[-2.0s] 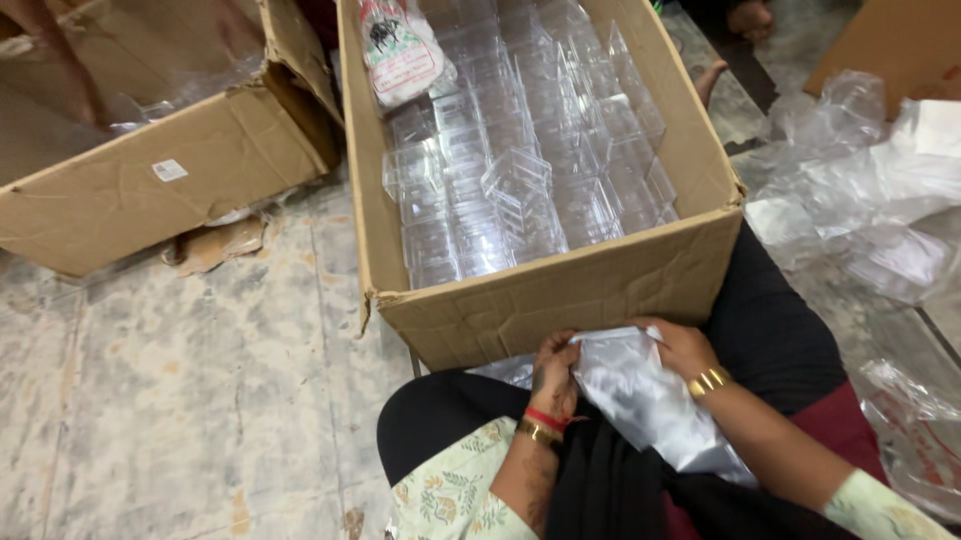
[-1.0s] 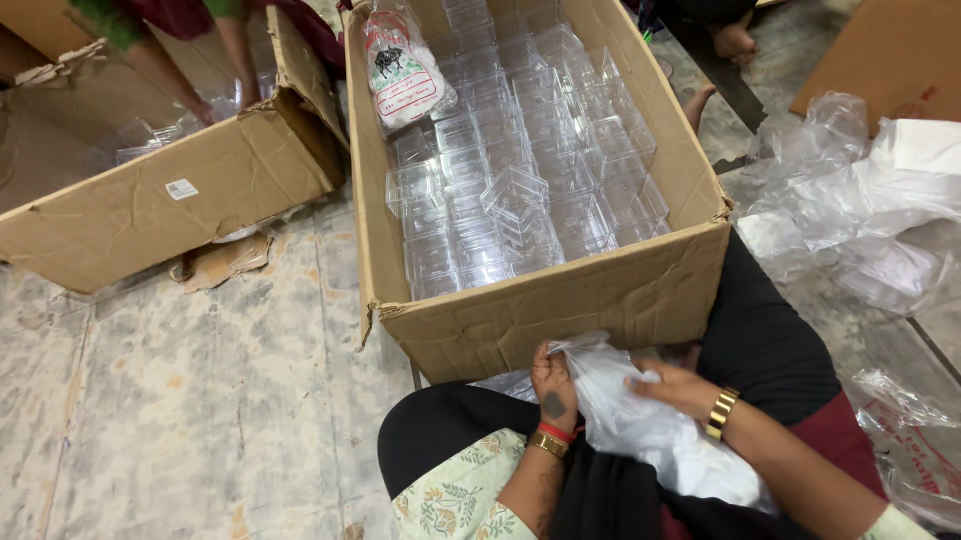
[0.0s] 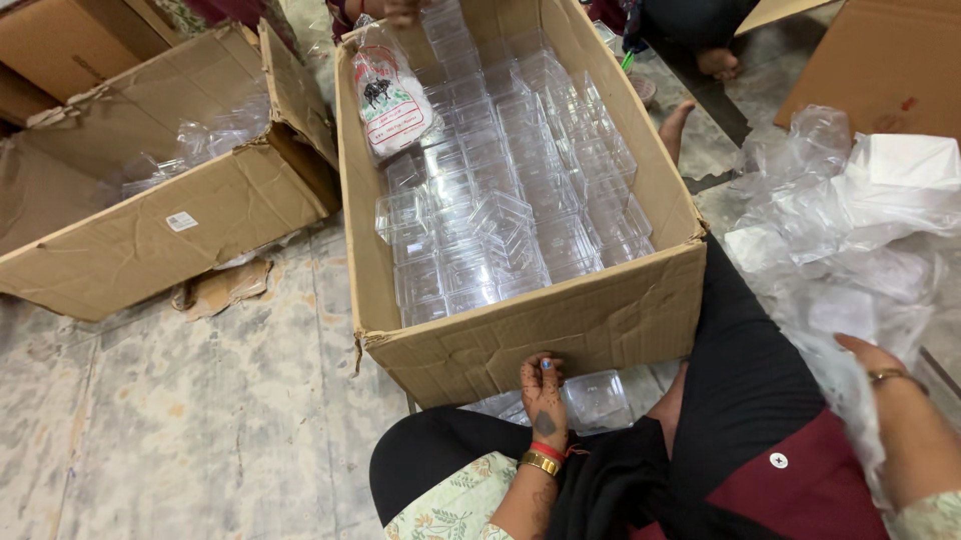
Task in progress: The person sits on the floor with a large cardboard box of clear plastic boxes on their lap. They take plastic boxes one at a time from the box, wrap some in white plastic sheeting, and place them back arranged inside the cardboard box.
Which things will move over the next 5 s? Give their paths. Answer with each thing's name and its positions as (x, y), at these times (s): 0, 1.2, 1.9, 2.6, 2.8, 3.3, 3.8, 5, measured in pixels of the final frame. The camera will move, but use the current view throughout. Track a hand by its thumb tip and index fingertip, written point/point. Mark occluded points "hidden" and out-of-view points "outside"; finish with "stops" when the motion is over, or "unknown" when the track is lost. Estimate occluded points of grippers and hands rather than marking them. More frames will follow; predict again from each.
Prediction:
white plastic bag: (844, 382) (647, 459) (654, 462) (659, 447) (647, 437) (665, 442) (652, 446) (797, 436)
left hand: (547, 361)/(550, 356) (594, 380)/(600, 384) (581, 374)/(589, 381) (567, 376)/(565, 372) (567, 383)/(563, 375) (575, 391)/(576, 373) (574, 392)/(585, 383) (576, 383)/(542, 343)
right hand: (824, 329)/(829, 350) (614, 384)/(609, 379) (620, 378)/(614, 379) (632, 380)/(640, 366) (648, 333)/(607, 347) (624, 370)/(611, 362) (620, 371)/(622, 370) (815, 325)/(810, 319)

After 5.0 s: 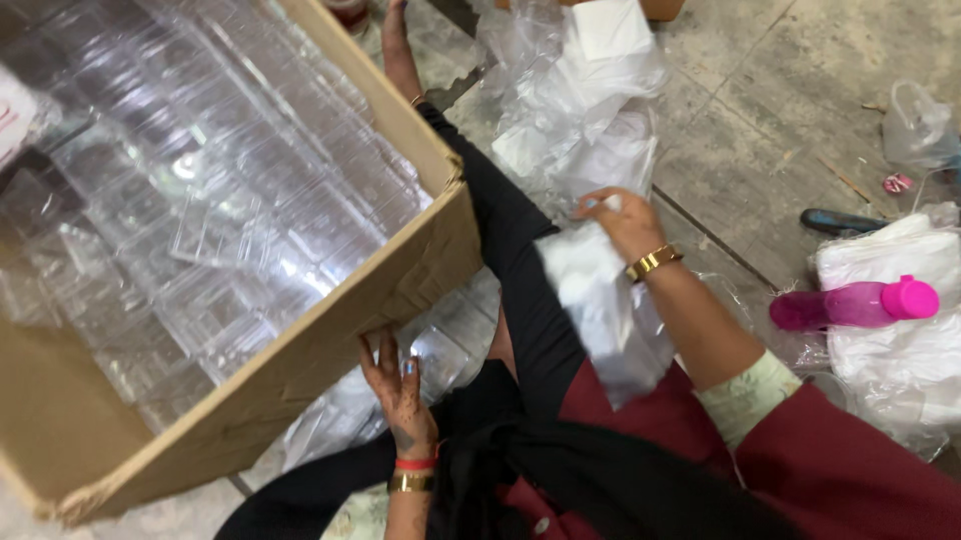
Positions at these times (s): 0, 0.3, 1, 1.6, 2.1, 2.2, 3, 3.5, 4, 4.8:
white plastic bag: (604, 307) (514, 403) (524, 373) (529, 372) (532, 384) (538, 390) (521, 370) (556, 403) (523, 407) (504, 350)
left hand: (411, 364)/(361, 337) (409, 365)/(421, 335) (445, 345)/(443, 343) (396, 348)/(406, 344) (426, 338)/(435, 342) (422, 336)/(433, 343) (426, 336)/(429, 347) (429, 331)/(432, 337) (422, 329)/(435, 336) (397, 341)/(384, 337)
right hand: (587, 208)/(582, 202) (439, 338)/(444, 336) (465, 317)/(466, 316) (486, 322)/(495, 335) (487, 327)/(482, 338) (490, 338)/(493, 359) (480, 320)/(471, 324) (509, 400)/(510, 403) (466, 401)/(462, 398) (434, 298)/(425, 305)

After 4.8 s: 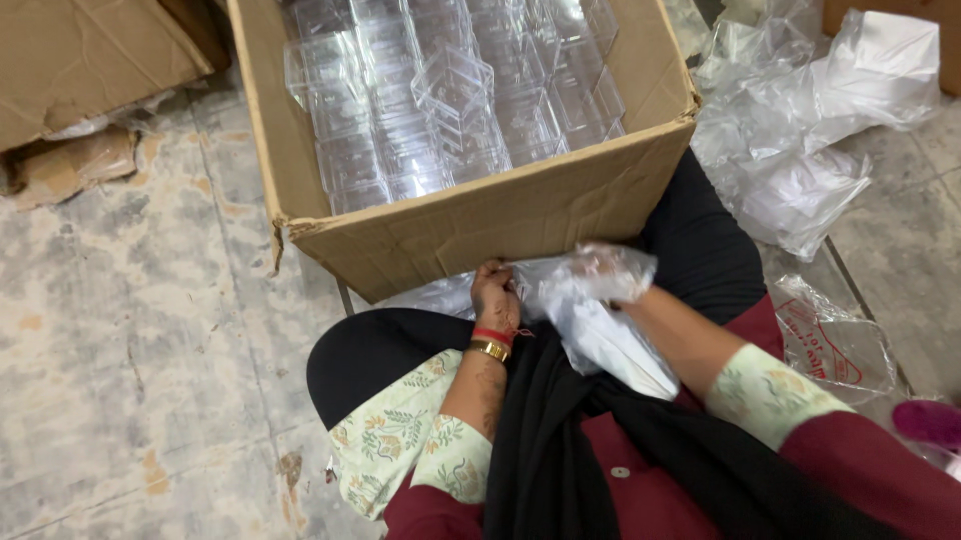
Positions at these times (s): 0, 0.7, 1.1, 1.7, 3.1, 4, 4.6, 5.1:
white plastic bag: (601, 315) (606, 327) (608, 333) (576, 340) (610, 336) (579, 419) (571, 409) (571, 410)
clear plastic box stack: (452, 90) (452, 90) (452, 90) (452, 90) (452, 90) (450, 92) (508, 143) (512, 132)
left hand: (510, 262)/(501, 253) (521, 296)/(520, 283) (524, 294)/(529, 281) (498, 278)/(502, 268) (491, 256)/(485, 247) (474, 107)/(436, 59) (519, 139)/(496, 112) (521, 159)/(509, 110)
right hand: (564, 239)/(550, 242) (586, 276)/(580, 256) (589, 285)/(583, 282) (554, 271)/(550, 260) (585, 289)/(560, 263) (538, 408)/(528, 412) (538, 401)/(529, 402) (537, 394)/(530, 401)

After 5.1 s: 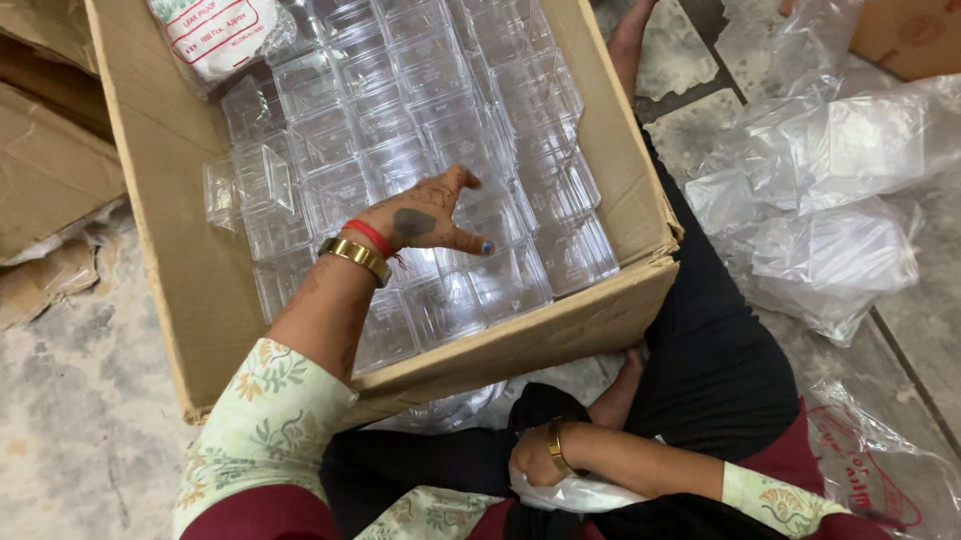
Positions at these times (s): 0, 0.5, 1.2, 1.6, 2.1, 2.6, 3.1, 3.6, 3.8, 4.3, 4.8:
white plastic bag: (578, 494) (583, 498) (581, 497) (580, 497) (581, 497) (583, 499) (582, 488) (609, 467) (613, 457) (601, 457) (596, 470)
clear plastic box stack: (478, 218) (491, 222) (487, 209) (467, 155) (503, 273) (494, 273) (458, 205) (492, 406) (523, 364) (546, 376) (546, 400)
left hand: (488, 254)/(475, 186) (510, 249)/(493, 191) (502, 210)/(489, 165) (440, 151)/(451, 102) (497, 227)/(508, 238) (491, 239)/(510, 229) (435, 197)/(479, 130) (462, 391)/(480, 359) (505, 351)/(504, 337) (538, 367)/(510, 351) (434, 170)/(430, 153)
right hand: (540, 478)/(534, 481) (543, 481)/(526, 484) (546, 479)/(521, 479) (538, 484)/(524, 484) (543, 483)/(524, 483) (546, 484)/(521, 482) (541, 476)/(517, 477) (560, 454)/(559, 441) (560, 490)/(560, 476) (555, 467)/(555, 456) (553, 474)/(552, 464)

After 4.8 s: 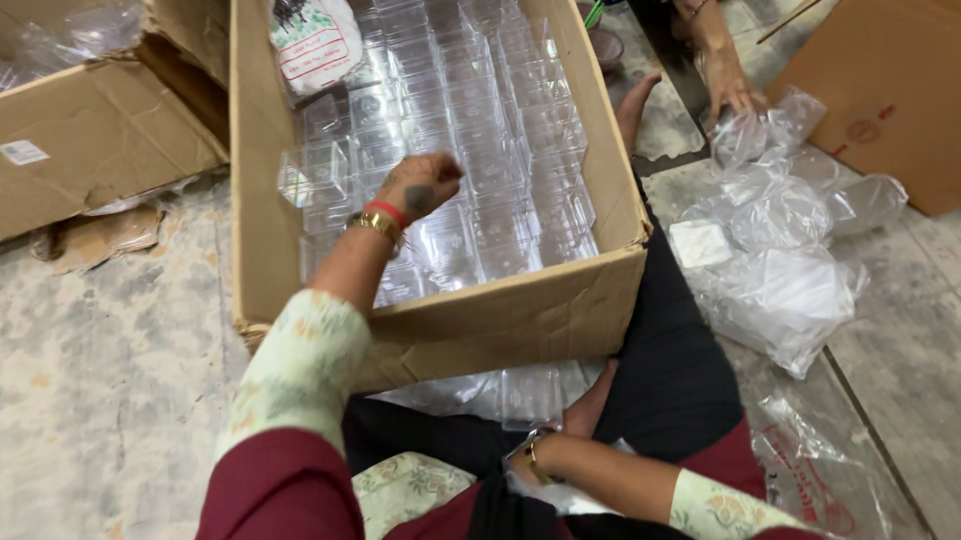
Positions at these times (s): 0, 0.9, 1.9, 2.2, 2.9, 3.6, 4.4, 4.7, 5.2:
white plastic bag: (571, 495) (584, 518) (592, 523) (597, 503) (618, 445) (609, 447) stops
clear plastic box stack: (468, 183) (475, 195) (513, 259) (459, 195) (528, 362) (520, 391) stops
clear plastic box stack: hidden hidden hidden hidden (447, 247) (444, 274) (451, 278) stops
left hand: (463, 183)/(462, 171) (469, 218)/(454, 183) (509, 257)/(517, 220) (397, 224)/(416, 137) (520, 377)/(489, 355) (466, 294)/(475, 267) (498, 256)/(479, 264) (495, 268)/(471, 268) (496, 268)/(477, 268)
right hand: (528, 493)/(529, 486) (521, 506)/(520, 502) (520, 505)/(518, 503) (520, 486)/(513, 487) (572, 403)/(564, 381) (565, 390)/(569, 381) (554, 389)/(558, 381) stops

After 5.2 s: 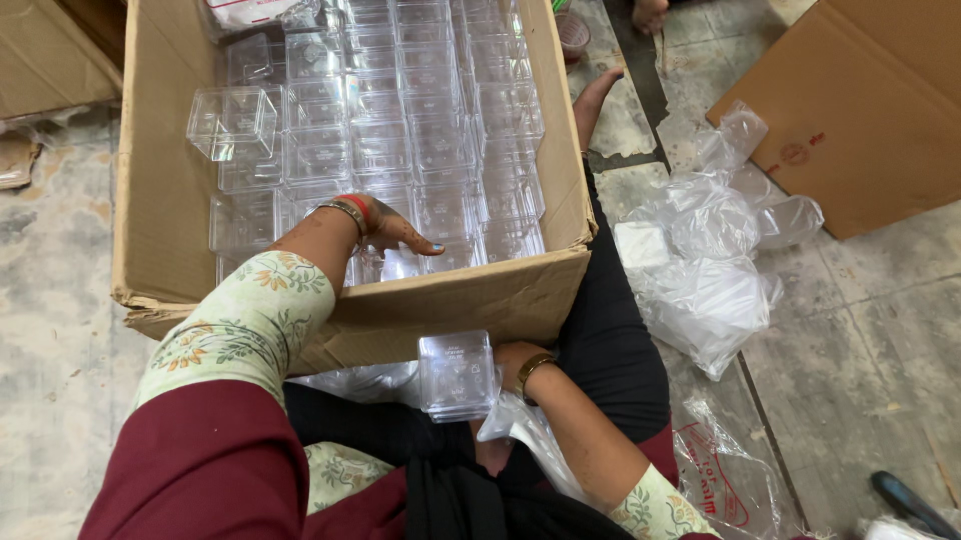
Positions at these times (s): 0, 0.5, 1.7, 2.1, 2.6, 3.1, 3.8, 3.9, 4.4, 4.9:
white plastic bag: (533, 438) (532, 440) (516, 441) (514, 459) (510, 473) (551, 427) (554, 441) (552, 442) (548, 442) (542, 440)
clear plastic box stack: (393, 258) (398, 252) (465, 354) (459, 358) stops
left hand: (439, 250)/(420, 248) (416, 254)/(417, 244) (453, 337)/(426, 302) (438, 340)/(418, 309) (440, 345)/(407, 309) (315, 230)/(272, 191) (295, 200)/(247, 189) (294, 211)/(256, 227) (339, 221)/(284, 192) (327, 165)/(319, 164)
right hand: (489, 376)/(494, 369) (487, 376)/(492, 370) (487, 361)/(491, 354) (505, 372)/(493, 316) (512, 389)/(497, 325) (509, 340)/(514, 333) (496, 375)/(501, 367) (495, 374)/(498, 366) (496, 371)/(496, 366) (490, 374)/(490, 369)

